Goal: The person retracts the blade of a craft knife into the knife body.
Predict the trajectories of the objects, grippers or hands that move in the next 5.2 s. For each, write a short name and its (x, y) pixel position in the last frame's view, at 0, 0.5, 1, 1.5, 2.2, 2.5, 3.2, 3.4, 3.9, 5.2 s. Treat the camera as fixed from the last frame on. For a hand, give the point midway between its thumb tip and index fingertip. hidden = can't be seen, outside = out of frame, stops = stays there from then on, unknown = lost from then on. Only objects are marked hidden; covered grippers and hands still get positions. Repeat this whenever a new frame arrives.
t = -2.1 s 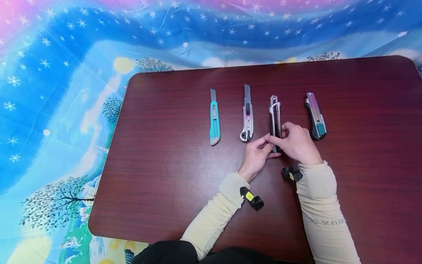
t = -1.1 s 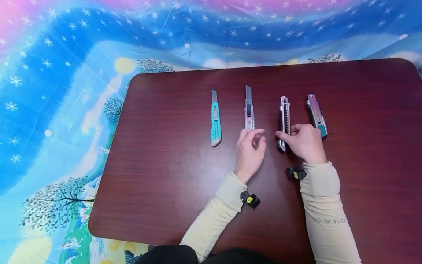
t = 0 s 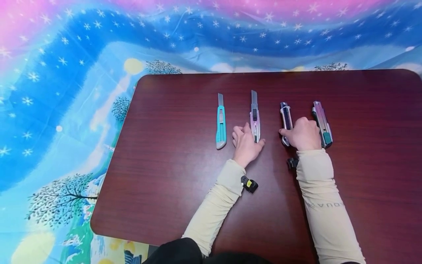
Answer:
silver craft knife with black slider: (255, 121) (255, 121) (255, 121) (255, 122) (249, 122) (253, 130) (255, 137) stops
left hand: (258, 131) (258, 131) (258, 131) (260, 136) (254, 130) (256, 139) (259, 148) stops
right hand: (291, 132) (289, 130) (289, 133) (286, 122) (262, 121) (258, 122) (257, 126) (256, 127) stops

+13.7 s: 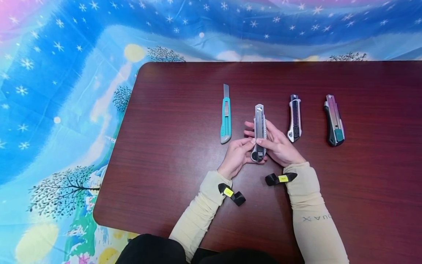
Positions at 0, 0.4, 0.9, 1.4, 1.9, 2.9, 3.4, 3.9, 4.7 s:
silver craft knife with black slider: (260, 133) (259, 132) (258, 131) (257, 126) (250, 122) (260, 124) (258, 121) stops
left hand: (262, 141) (262, 141) (260, 136) (258, 134) (251, 130) (241, 128) (229, 128) stops
right hand: (257, 130) (258, 129) (257, 128) (257, 127) (253, 128) (262, 132) (264, 128) (265, 128) (263, 125)

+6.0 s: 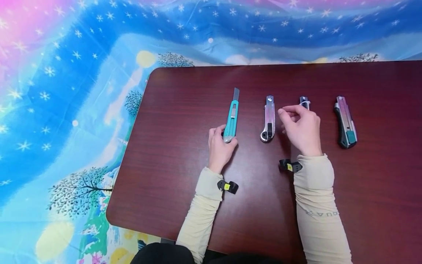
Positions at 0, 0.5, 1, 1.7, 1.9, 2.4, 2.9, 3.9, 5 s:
teal plastic craft knife: (232, 118) (236, 118) (239, 117) (245, 118) (253, 120) (258, 122) stops
left hand: (233, 131) (237, 130) (244, 129) (253, 136) (257, 139) (262, 143) stops
right hand: (283, 109) (276, 113) (274, 113) (257, 112) stops

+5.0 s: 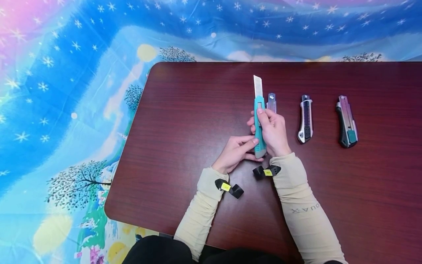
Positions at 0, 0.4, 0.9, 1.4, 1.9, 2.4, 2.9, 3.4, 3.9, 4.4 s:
teal plastic craft knife: (260, 122) (258, 122) (257, 121) (256, 120) (256, 116) (256, 117) (253, 118) (252, 119) stops
left hand: (263, 141) (262, 140) (261, 138) (260, 137) (258, 133) (258, 134) (257, 134) (255, 133) stops
right hand: (257, 111) (255, 111) (254, 110) (251, 111) (255, 110) (254, 112) (251, 113) (249, 112) (248, 113) (246, 115)

